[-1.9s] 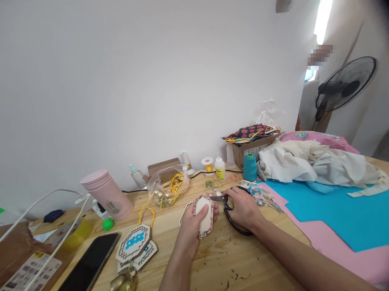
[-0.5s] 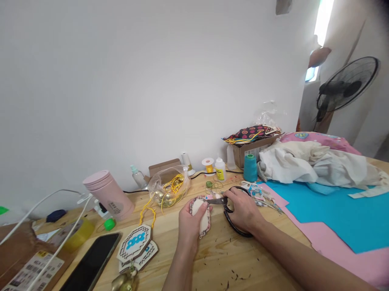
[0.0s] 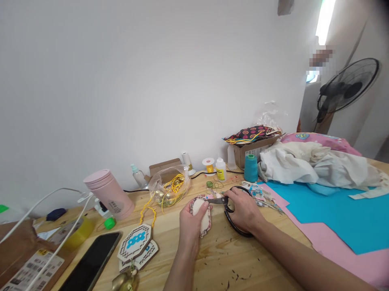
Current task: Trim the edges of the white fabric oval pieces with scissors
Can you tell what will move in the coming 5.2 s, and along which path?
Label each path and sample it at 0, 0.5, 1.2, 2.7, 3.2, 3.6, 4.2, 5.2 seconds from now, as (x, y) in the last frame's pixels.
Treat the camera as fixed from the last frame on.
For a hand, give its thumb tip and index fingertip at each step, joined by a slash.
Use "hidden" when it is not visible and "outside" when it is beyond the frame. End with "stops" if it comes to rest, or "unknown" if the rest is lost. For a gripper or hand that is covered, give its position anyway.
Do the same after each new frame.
white fabric oval with patterned edge: (201, 215) (201, 215) (199, 221) (198, 220) (198, 219) (198, 219) (202, 220) (206, 225)
left hand: (209, 200)/(204, 198) (209, 200)/(205, 200) (208, 202)/(206, 206) (211, 204)/(208, 210) (209, 203)/(206, 208) (210, 204)/(206, 209) (214, 206)/(210, 210) (221, 215)/(217, 217)
right hand: (229, 207)/(224, 199) (229, 207)/(223, 200) (230, 202)/(225, 198) (232, 200)/(227, 194) (230, 205)/(224, 199) (231, 204)/(224, 199) (229, 205)/(223, 197) (225, 200)/(220, 189)

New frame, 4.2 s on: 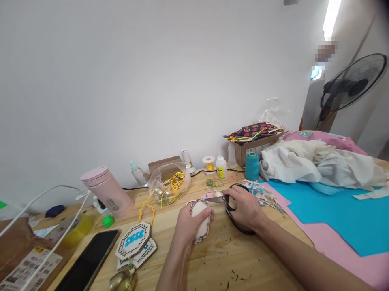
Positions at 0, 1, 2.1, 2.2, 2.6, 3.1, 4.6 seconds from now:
black-handled scissors: (226, 200) (229, 196) (232, 200) (236, 192) (233, 197) (228, 206) (229, 200)
white fabric oval with patterned edge: (201, 220) (206, 224) (212, 222) (209, 221) (209, 219) (206, 215) (201, 207)
left hand: (214, 206)/(209, 210) (221, 214)/(216, 217) (221, 216)/(218, 207) (218, 214)/(216, 207) (218, 212)/(216, 204) (214, 206)/(210, 199) (203, 205)/(196, 193)
right hand: (229, 204)/(223, 196) (225, 199)/(220, 188) (224, 196)/(218, 191) (226, 192)/(221, 186) (223, 199)/(218, 191) (219, 208)/(211, 199) (218, 205)/(218, 196)

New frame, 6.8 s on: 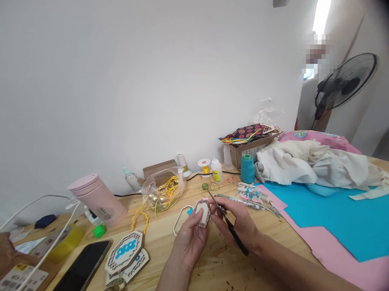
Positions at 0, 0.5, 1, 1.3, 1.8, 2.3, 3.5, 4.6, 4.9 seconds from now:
black-handled scissors: (225, 215) (236, 203) (224, 215) (236, 199) (222, 205) (218, 206) (218, 206) (213, 216) (213, 212)
white fabric oval with patterned edge: (202, 213) (204, 214) (202, 213) (197, 210) (198, 208) (185, 206) (183, 221) (178, 223) (175, 231)
left hand: (202, 211)/(202, 201) (203, 213)/(203, 203) (202, 211)/(202, 200) (201, 207)/(196, 198) (207, 208)/(205, 199) (194, 205)/(193, 198) (191, 220)/(187, 213) (188, 219)/(185, 214) (186, 228)/(182, 219)
right hand: (214, 216)/(208, 207) (223, 202)/(220, 195) (214, 217)/(208, 210) (222, 197)/(222, 192) (214, 207)/(213, 199) (221, 213)/(216, 203) (220, 212)/(218, 204) (216, 220)/(213, 213) (216, 217)/(214, 209)

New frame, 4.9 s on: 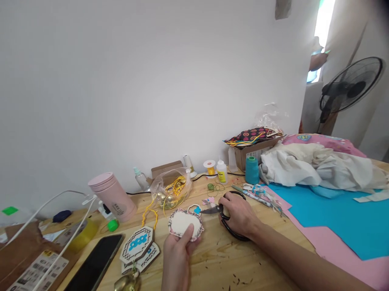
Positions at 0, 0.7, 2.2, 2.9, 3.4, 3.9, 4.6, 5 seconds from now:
white fabric oval with patterned edge: (185, 226) (188, 222) (186, 231) (192, 222) (196, 236) (199, 236) (201, 238) (210, 246)
left hand: (196, 223)/(191, 215) (196, 221)/(191, 215) (196, 228)/(190, 222) (200, 227)/(195, 222) (203, 239)/(196, 234) (207, 241)/(200, 235) (207, 245)/(202, 238) (217, 245)/(214, 241)
right hand: (222, 215)/(220, 207) (223, 220)/(219, 215) (226, 215)/(223, 208) (224, 227)/(218, 218) (223, 222)/(221, 214) (223, 222)/(220, 214) (225, 215)/(219, 208) (221, 213)/(214, 211)

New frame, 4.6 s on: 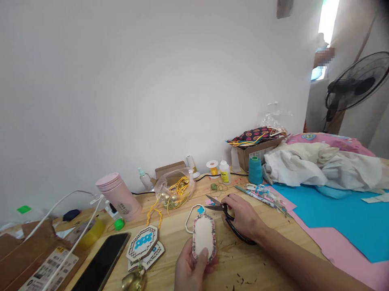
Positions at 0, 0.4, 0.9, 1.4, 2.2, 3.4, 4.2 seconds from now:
black-handled scissors: (225, 209) (226, 212) (220, 226) (224, 214) (226, 216) (225, 215) (226, 206)
white fabric oval with patterned edge: (204, 238) (213, 245) (204, 240) (200, 240) (198, 245) (201, 249) (195, 246)
left hand: (210, 244)/(205, 237) (219, 245)/(217, 240) (208, 233)/(201, 230) (201, 231)/(195, 226) (201, 236)/(191, 230) (198, 239)/(188, 233) (197, 239)/(185, 233)
right hand: (228, 215)/(222, 208) (224, 213)/(216, 211) (223, 227)/(214, 226) (226, 218)/(221, 214) (233, 218)/(227, 216) (232, 218)/(226, 217) (231, 210)/(223, 203)

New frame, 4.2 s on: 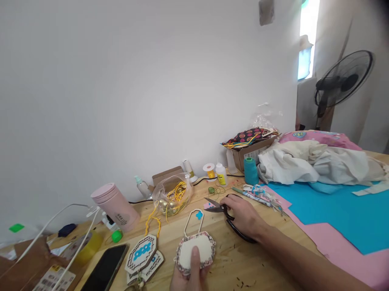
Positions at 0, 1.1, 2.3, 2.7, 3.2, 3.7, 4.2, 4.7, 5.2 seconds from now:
black-handled scissors: (224, 209) (219, 220) (242, 194) (223, 205) (220, 202) (222, 204) (224, 200) (220, 208) (224, 203)
white fabric oval with patterned edge: (195, 252) (182, 271) (220, 190) (201, 198) (202, 209) (208, 218) (199, 215) (202, 217) (203, 220)
left hand: (197, 245)/(185, 240) (181, 260)/(198, 251) unknown
right hand: (230, 212)/(221, 207) (227, 224)/(216, 221) (229, 191)/(232, 185) (211, 203)/(210, 200) (223, 209)/(219, 199) (224, 210)/(221, 202) (226, 208)/(222, 200) (224, 214)/(218, 209) (228, 209)/(222, 204)

